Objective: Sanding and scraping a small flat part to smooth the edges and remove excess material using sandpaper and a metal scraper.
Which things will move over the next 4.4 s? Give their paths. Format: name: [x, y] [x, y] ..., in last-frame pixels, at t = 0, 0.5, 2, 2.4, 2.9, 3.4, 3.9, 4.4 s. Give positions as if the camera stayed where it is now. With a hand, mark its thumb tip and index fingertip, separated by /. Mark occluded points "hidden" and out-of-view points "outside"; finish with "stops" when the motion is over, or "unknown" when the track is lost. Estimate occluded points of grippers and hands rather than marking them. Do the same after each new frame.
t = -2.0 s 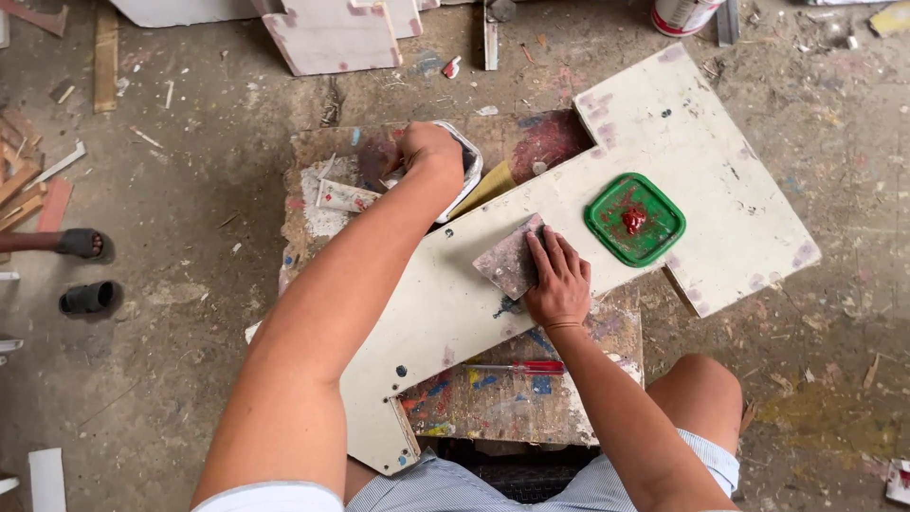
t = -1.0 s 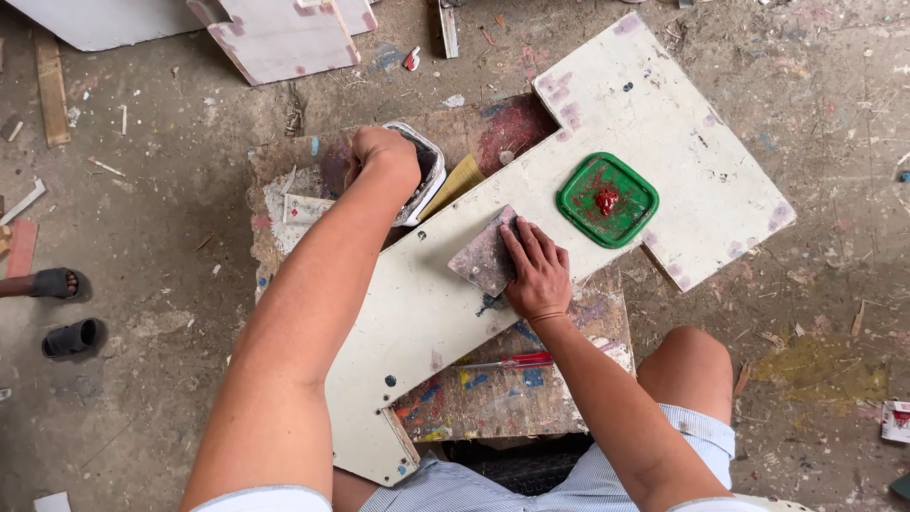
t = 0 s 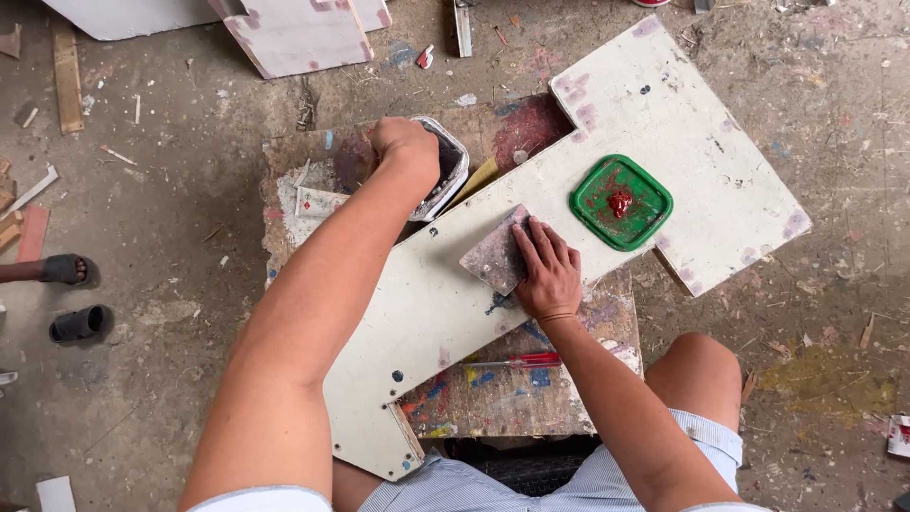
left hand: [404, 162]/[414, 157] [399, 164]/[406, 162] [418, 156]/[421, 154] [417, 152]/[421, 150] [407, 156]/[416, 144] [419, 159]/[426, 157] [408, 133]/[411, 146] [415, 177]/[426, 152]

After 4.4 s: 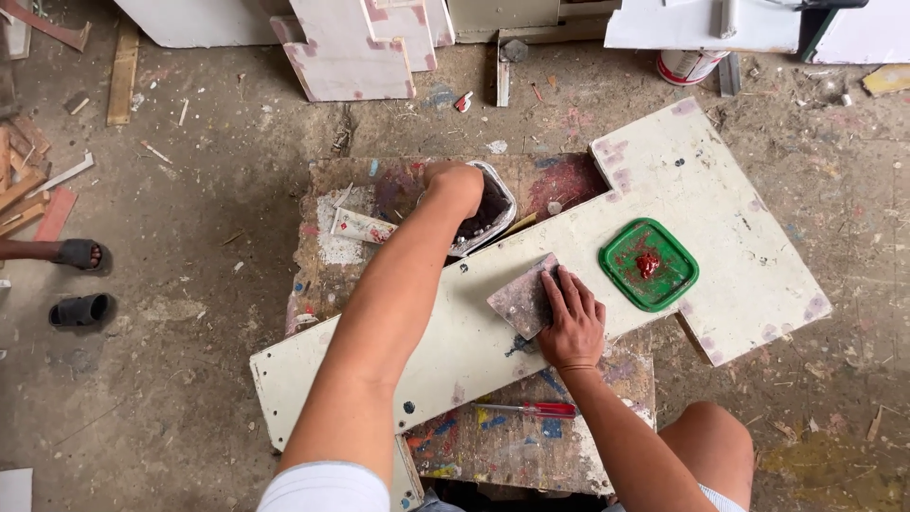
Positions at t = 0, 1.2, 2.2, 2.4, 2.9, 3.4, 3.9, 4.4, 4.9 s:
long narrow metal scraper blade: hidden [454, 198] [350, 466] [364, 475] outside outside outside outside outside
wide rectangular metal scraper plate: [526, 297] [524, 297] [561, 303] [558, 385] outside [589, 505] [598, 480] [601, 480] [611, 462]
left hand: [450, 213]/[462, 190] [431, 200]/[435, 189] [357, 501]/[359, 458] outside/[375, 471] outside outside outside outside outside
right hand: [559, 311]/[542, 274] [558, 314]/[541, 274] [560, 312]/[553, 289] [547, 392]/[539, 398] [572, 485]/outside [618, 472]/[606, 487] [635, 453]/[623, 463] [637, 457]/[620, 462] [654, 449]/[641, 451]

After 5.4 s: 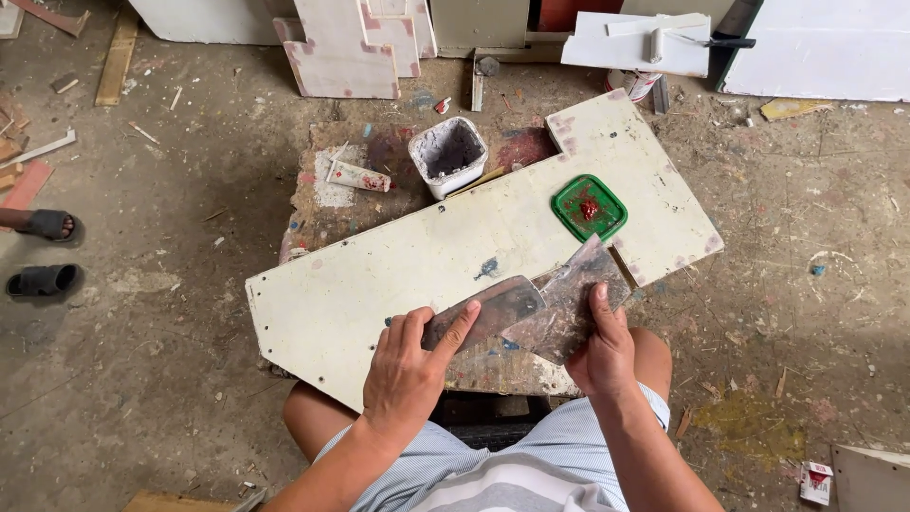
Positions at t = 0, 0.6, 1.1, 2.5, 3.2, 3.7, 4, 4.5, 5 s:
long narrow metal scraper blade: [488, 313] [448, 309] [472, 313] [470, 380] [472, 397] [451, 366] [447, 363] [468, 344] [460, 302]
wide rectangular metal scraper plate: [569, 302] [599, 276] [551, 282] [576, 305] [533, 323] [560, 315] [557, 269] [552, 279] [527, 315]
left hand: [418, 341]/[472, 305] [451, 348]/[463, 340] [477, 355]/[485, 348] [449, 410]/[442, 409] [444, 430]/[447, 428] [438, 400]/[436, 407] [432, 400]/[435, 416] [469, 375]/[464, 390] [472, 335]/[474, 341]
right hand: [601, 290]/[600, 295] [647, 267]/[619, 256] [561, 273]/[562, 270] [577, 285]/[567, 272] [525, 304]/[505, 274] [564, 300]/[557, 266] [564, 276]/[578, 239] [556, 282]/[571, 256] [531, 309]/[543, 303]

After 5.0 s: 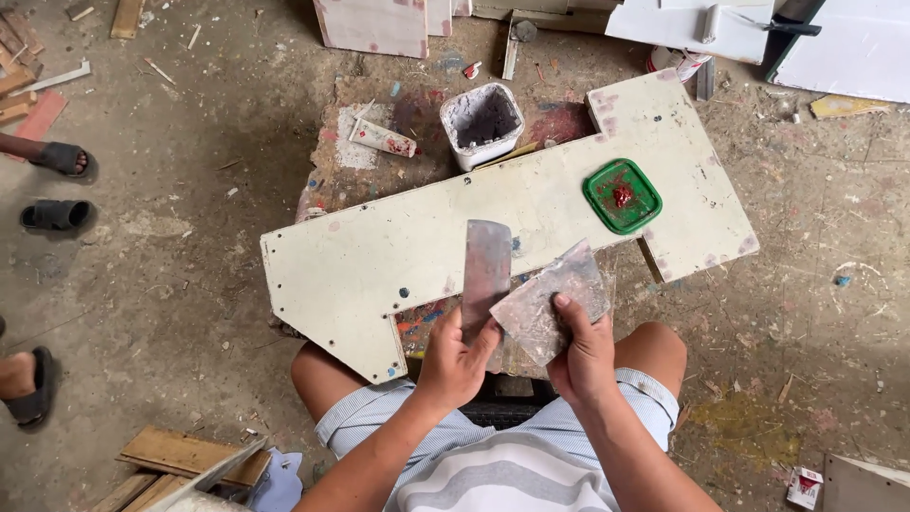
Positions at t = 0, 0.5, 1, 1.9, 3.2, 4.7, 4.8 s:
long narrow metal scraper blade: [485, 282] [478, 287] [499, 297] [504, 282] [593, 237] [514, 299] [519, 297]
wide rectangular metal scraper plate: [552, 302] [587, 279] [562, 284] [636, 311] [655, 361] [604, 272] [608, 271]
left hand: [495, 317]/[496, 324] [480, 318]/[491, 325] [485, 329]/[500, 342] [510, 312]/[516, 336] [144, 384]/[134, 399] [505, 297]/[512, 304] [509, 296]/[515, 302]
right hand: [557, 296]/[569, 291] [598, 271]/[605, 264] [569, 275]/[569, 267] [675, 295]/[619, 306] [627, 297]/[619, 311] [627, 282]/[625, 276] [628, 285]/[627, 276]

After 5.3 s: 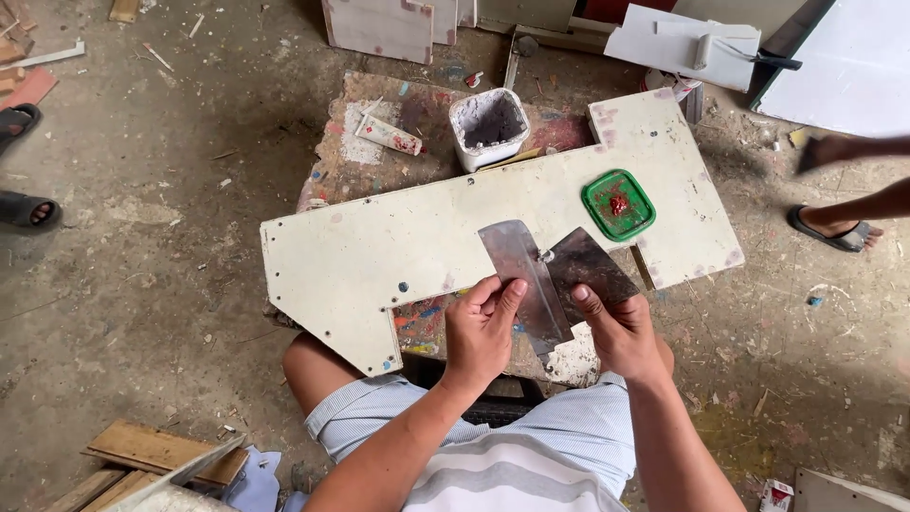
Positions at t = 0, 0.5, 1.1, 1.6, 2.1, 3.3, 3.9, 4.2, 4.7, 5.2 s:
long narrow metal scraper blade: [525, 284] [512, 281] [577, 351] [545, 307] [528, 292] [514, 331] [519, 325] [511, 313] [484, 287] [507, 285]
wide rectangular metal scraper plate: [586, 277] [571, 301] [650, 282] [601, 302] [593, 344] [589, 300] [555, 307] [576, 298] [592, 327] [550, 322]
left hand: [517, 290]/[520, 289] [507, 286]/[511, 284] [570, 332]/[569, 340] [537, 294]/[541, 301] [516, 288]/[520, 291] [502, 320]/[506, 326] [500, 308]/[508, 306] [499, 307]/[503, 302] [478, 287]/[482, 277] [511, 303]/[517, 296]
right hand: [574, 288]/[561, 280] [570, 313]/[558, 329] [652, 253]/[627, 248] [618, 281]/[610, 276] [596, 315]/[582, 307] [612, 321]/[606, 286] [560, 329]/[538, 316] [595, 307]/[581, 270] [596, 306]/[582, 293] [554, 297]/[557, 298]

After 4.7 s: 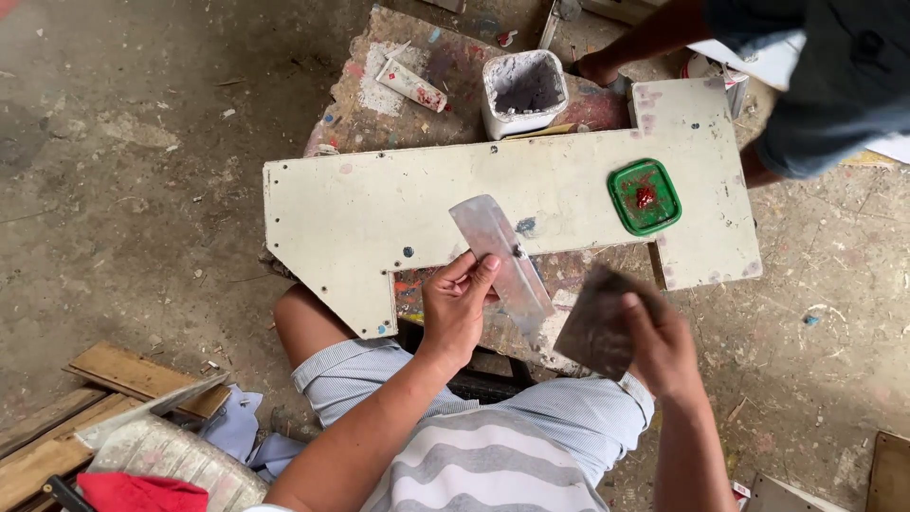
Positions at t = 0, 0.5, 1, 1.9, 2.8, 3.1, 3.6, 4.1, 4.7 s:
long narrow metal scraper blade: [502, 265] [528, 266] [429, 232] hidden hidden hidden hidden hidden hidden
wide rectangular metal scraper plate: [607, 321] [564, 310] [573, 215] [543, 212] [546, 205] stops
left hand: [496, 263]/[500, 253] [530, 286]/[536, 279] [409, 208]/[426, 211] [503, 61]/[508, 62] [503, 71]/[506, 65] [507, 76]/[509, 68] [505, 67]/[511, 55] [489, 71]/[498, 64] [506, 68]/[508, 63]
right hand: [616, 301]/[602, 284] [573, 284]/[575, 286] [593, 184]/[578, 205] [558, 183]/[554, 209] [561, 181]/[556, 206] stops

